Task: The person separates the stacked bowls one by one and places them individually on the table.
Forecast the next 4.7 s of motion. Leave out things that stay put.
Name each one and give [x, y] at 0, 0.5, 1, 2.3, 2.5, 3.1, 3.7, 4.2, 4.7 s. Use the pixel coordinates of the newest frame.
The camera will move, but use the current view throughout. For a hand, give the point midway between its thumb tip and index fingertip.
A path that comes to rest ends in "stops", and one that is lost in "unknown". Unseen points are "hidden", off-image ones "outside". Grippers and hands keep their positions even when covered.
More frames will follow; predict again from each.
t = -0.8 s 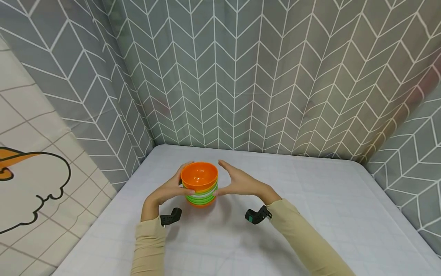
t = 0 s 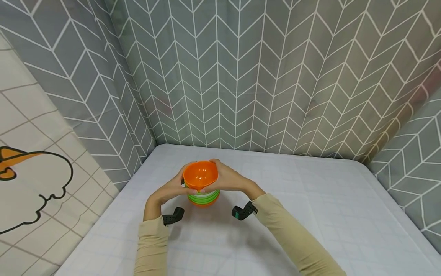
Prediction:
orange plastic bowl: [201, 175] [204, 170] [238, 156] [240, 184] stops
yellow plastic bowl: [201, 184] [201, 184] [201, 184] [201, 184] [201, 184] [201, 184] [201, 184] [194, 179] [196, 177]
right hand: [202, 177] [207, 169] [237, 158] [243, 186] [245, 185] [238, 175] [210, 175] [201, 180] [203, 178]

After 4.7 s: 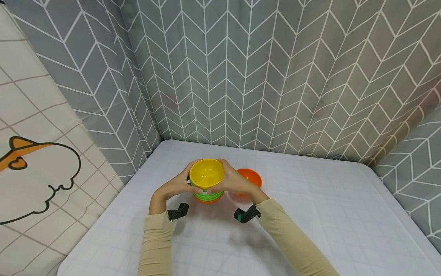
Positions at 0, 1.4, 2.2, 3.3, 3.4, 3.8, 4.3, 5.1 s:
yellow plastic bowl: [207, 174] [264, 167] [281, 180] [281, 186] stops
right hand: [209, 176] [265, 169] [283, 183] [284, 189] [284, 188] [283, 179] [257, 172] [212, 175]

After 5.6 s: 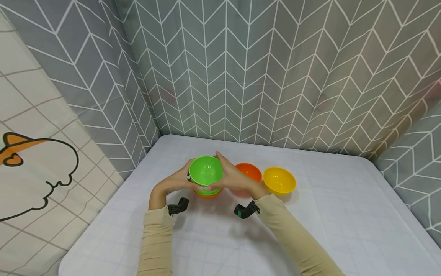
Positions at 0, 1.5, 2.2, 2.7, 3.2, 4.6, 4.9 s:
green plastic bowl: [206, 171] [223, 162] [259, 168] [295, 176] [312, 181] [316, 187] [315, 187]
right hand: [209, 169] [226, 160] [265, 167] [301, 176] [318, 180] [323, 188] [324, 181]

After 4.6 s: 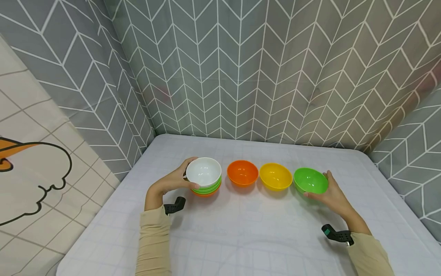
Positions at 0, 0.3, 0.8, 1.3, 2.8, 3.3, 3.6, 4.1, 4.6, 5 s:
white plastic bowl: [204, 172] [204, 172] [204, 172] [204, 172] [202, 171] [214, 169] [225, 174] [239, 191] [248, 205] [250, 206]
right hand: [319, 182] [319, 176] [276, 165] [236, 166] [205, 169] [217, 167] [230, 173] [244, 191] [251, 205] [254, 206]

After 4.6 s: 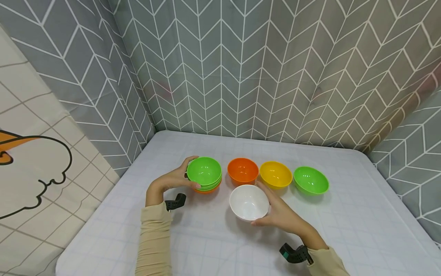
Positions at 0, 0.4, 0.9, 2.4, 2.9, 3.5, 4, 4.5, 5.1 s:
green plastic bowl: [204, 171] [204, 171] [204, 171] [204, 171] [204, 171] [201, 171] [201, 171] [204, 167] [225, 171]
right hand: [252, 203] [255, 204] [255, 204] [233, 175] [213, 170] [202, 175] [203, 177] [205, 173] [226, 176]

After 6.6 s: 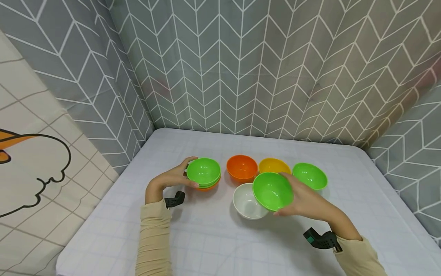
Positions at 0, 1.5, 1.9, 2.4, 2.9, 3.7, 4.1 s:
green plastic bowl: [273, 191] [289, 205] [288, 206] stops
right hand: [276, 194] [293, 208] unknown

